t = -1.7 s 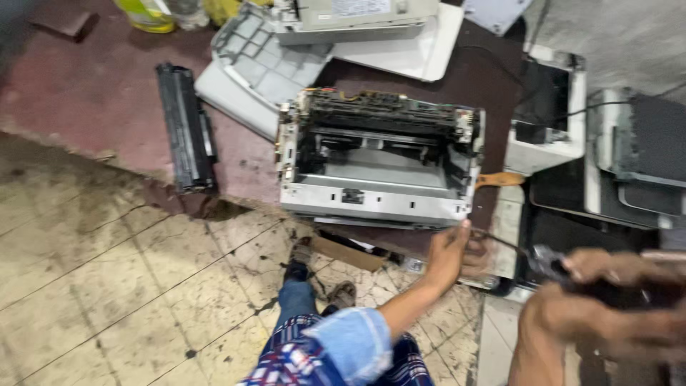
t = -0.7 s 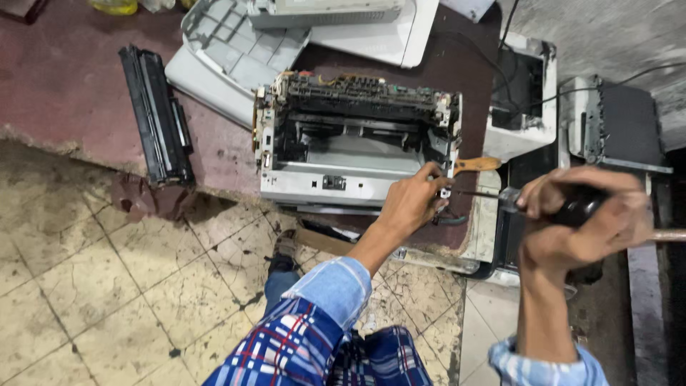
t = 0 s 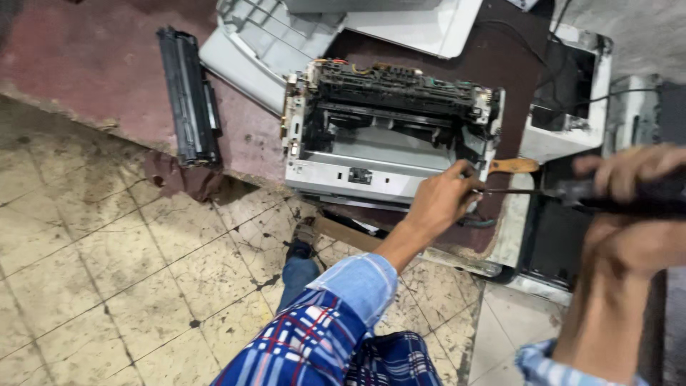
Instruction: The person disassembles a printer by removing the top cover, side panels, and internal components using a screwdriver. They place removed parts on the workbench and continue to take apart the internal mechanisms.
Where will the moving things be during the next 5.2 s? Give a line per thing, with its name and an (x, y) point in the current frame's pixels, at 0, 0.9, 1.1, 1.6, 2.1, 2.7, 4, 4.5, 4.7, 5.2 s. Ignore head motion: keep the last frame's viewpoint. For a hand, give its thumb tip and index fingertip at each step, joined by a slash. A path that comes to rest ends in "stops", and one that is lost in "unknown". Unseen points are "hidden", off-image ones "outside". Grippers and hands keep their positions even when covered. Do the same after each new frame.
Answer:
dark-handled screwdriver: (579, 194) (580, 188) (568, 198) (565, 206) (564, 210) (565, 197) (566, 200) (564, 186) (568, 199) (576, 203)
left hand: (480, 199)/(483, 187) (470, 195)/(480, 177) (494, 213)/(507, 190) (486, 200)/(515, 192) (481, 197)/(516, 189) (462, 204)/(482, 198) (468, 206)/(478, 196) (471, 203)/(477, 198) (472, 202)/(479, 196) (471, 203)/(481, 193)
right hand: outside/(645, 226) outside/(652, 210) outside/(643, 196) (523, 186)/(571, 180) (524, 200)/(556, 191) (533, 201)/(583, 178) (529, 209)/(592, 176) (527, 199)/(565, 183) (527, 190)/(551, 181) (536, 190)/(559, 176)

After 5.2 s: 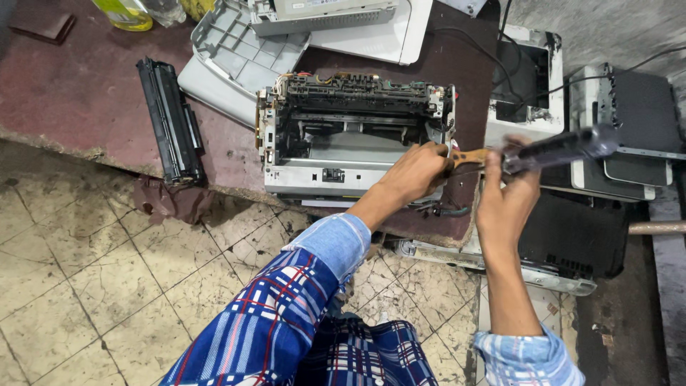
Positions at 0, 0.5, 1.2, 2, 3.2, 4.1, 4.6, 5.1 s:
dark-handled screwdriver: (523, 160) (510, 155) (520, 153) (675, 290) (264, 155) (258, 156) (255, 160) (229, 154)
left hand: (440, 180)/(447, 170) (439, 179)/(447, 169) (438, 179)/(446, 171) (453, 206)/(458, 208) (267, 175)/(262, 164) (270, 168)/(271, 159) (271, 168)/(272, 159) (269, 167)/(269, 154)
right hand: (487, 153)/(505, 138) (483, 166)/(529, 144) (486, 155)/(503, 138) (666, 269)/(677, 269) (241, 155)/(244, 148) (238, 153)/(242, 146) (240, 156)/(239, 148) (221, 169)/(217, 137)

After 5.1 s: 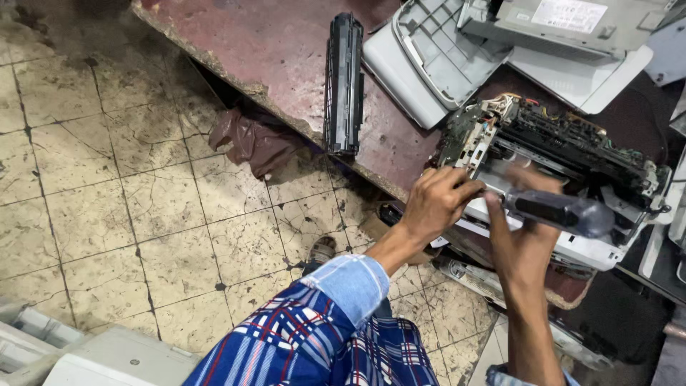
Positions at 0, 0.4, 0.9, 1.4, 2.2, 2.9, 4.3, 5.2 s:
dark-handled screwdriver: (521, 204) (534, 200) (521, 195) (522, 180) (537, 185) (550, 194) outside (410, 328)
left hand: (472, 199)/(482, 188) (474, 203)/(484, 189) (474, 205)/(486, 189) (447, 202)/(471, 184) (450, 198)/(460, 189) (449, 203)/(465, 191) (533, 287)/(547, 288) (446, 256)/(458, 258)
right hand: (487, 207)/(520, 183) (644, 230)/(570, 212) (485, 182)/(519, 175) (483, 201)/(502, 177) (499, 189)/(526, 171) (501, 191)/(516, 175) outside (420, 336)/(409, 312)

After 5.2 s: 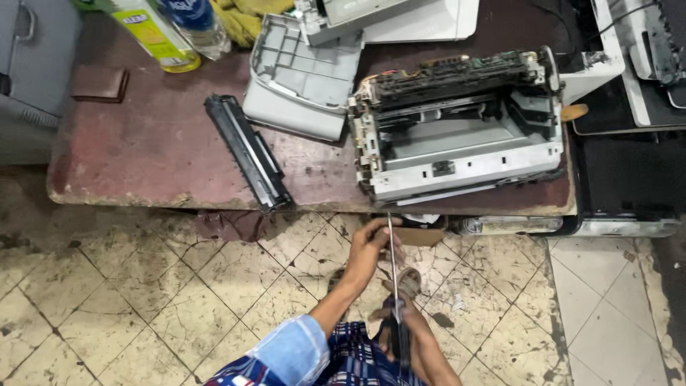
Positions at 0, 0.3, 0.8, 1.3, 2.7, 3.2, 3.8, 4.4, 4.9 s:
dark-handled screwdriver: (398, 303) (391, 285) (392, 287) (396, 286) (399, 285) (391, 285) (381, 290) (385, 287) (381, 292)
left hand: (386, 227)/(398, 221) (368, 211)/(380, 207) (372, 212)/(378, 206) (373, 210)/(378, 205) (367, 208)/(366, 194) (362, 199)/(360, 194) (372, 219)/(382, 218) (364, 205)/(377, 208) (360, 205)/(376, 204)
right hand: (406, 305)/(393, 290) (383, 298)/(395, 270) (384, 296)/(394, 271) (388, 294)/(397, 269) (416, 295)/(393, 281) (393, 285)/(394, 265) (379, 263)/(370, 256) (383, 262)/(380, 259) (376, 268)/(367, 257)

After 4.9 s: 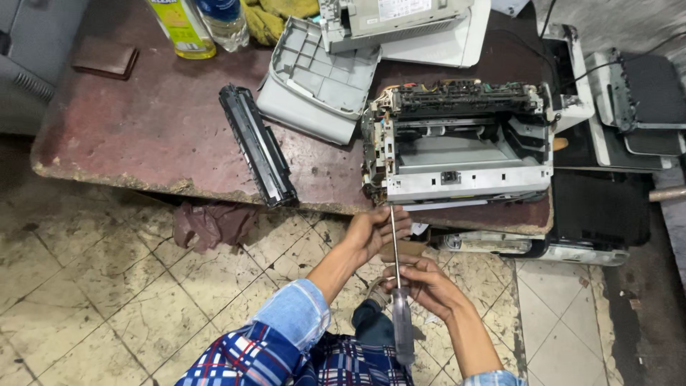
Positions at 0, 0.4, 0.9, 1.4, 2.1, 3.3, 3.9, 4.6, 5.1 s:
dark-handled screwdriver: (400, 295) (416, 293) (400, 295) (416, 303) (571, 299) hidden hidden hidden (546, 193)
long grey metal cover plate: (469, 181) (469, 181) (469, 181) (469, 181) (469, 181) (469, 181) (475, 182) (496, 204) (484, 226)
left hand: (385, 209)/(400, 210) (394, 208)/(397, 211) (385, 207)/(393, 208) (393, 210)/(400, 214) (516, 199)/(529, 203) (423, 190)/(445, 145) (420, 200)/(433, 166) (439, 226)/(451, 203) (443, 302)/(423, 261)
right hand: (399, 271)/(387, 260) (391, 267)/(403, 255) (401, 257)/(393, 254) (406, 264)/(401, 255) (590, 268)/(576, 264) (561, 174)/(566, 155) (521, 196)/(519, 160) (539, 244)/(552, 220) (523, 242)/(539, 220)

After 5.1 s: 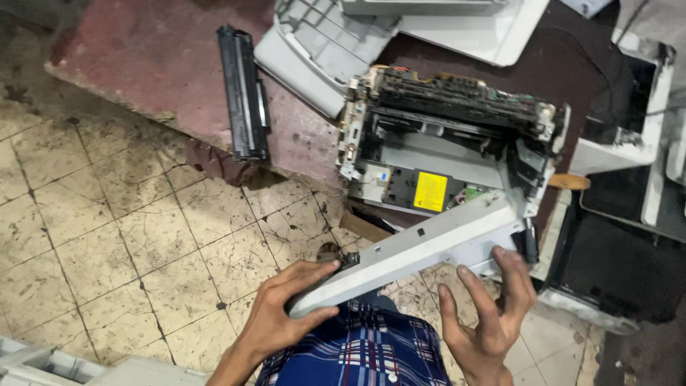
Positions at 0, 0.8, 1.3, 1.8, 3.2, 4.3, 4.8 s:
dark-handled screwdriver: (531, 234) (531, 234) (531, 234) (531, 234) (531, 234) (684, 217) (594, 239)
long grey metal cover plate: (407, 255) (337, 135) (350, 72) (487, 43) (501, 58) (498, 52) (498, 52)
left hand: (335, 317)/(334, 269) (283, 237)/(275, 194) (295, 190)/(271, 136) (444, 59)/(478, 3) (466, 61)/(484, 41) (411, 212)/(424, 152) (416, 220)/(418, 148)
right hand: (442, 287)/(460, 271) (414, 198)/(424, 162) (439, 183)/(438, 170) (497, 204)/(504, 176) (562, 188)/(554, 174) (648, 249)/outside (599, 235)/(620, 237)

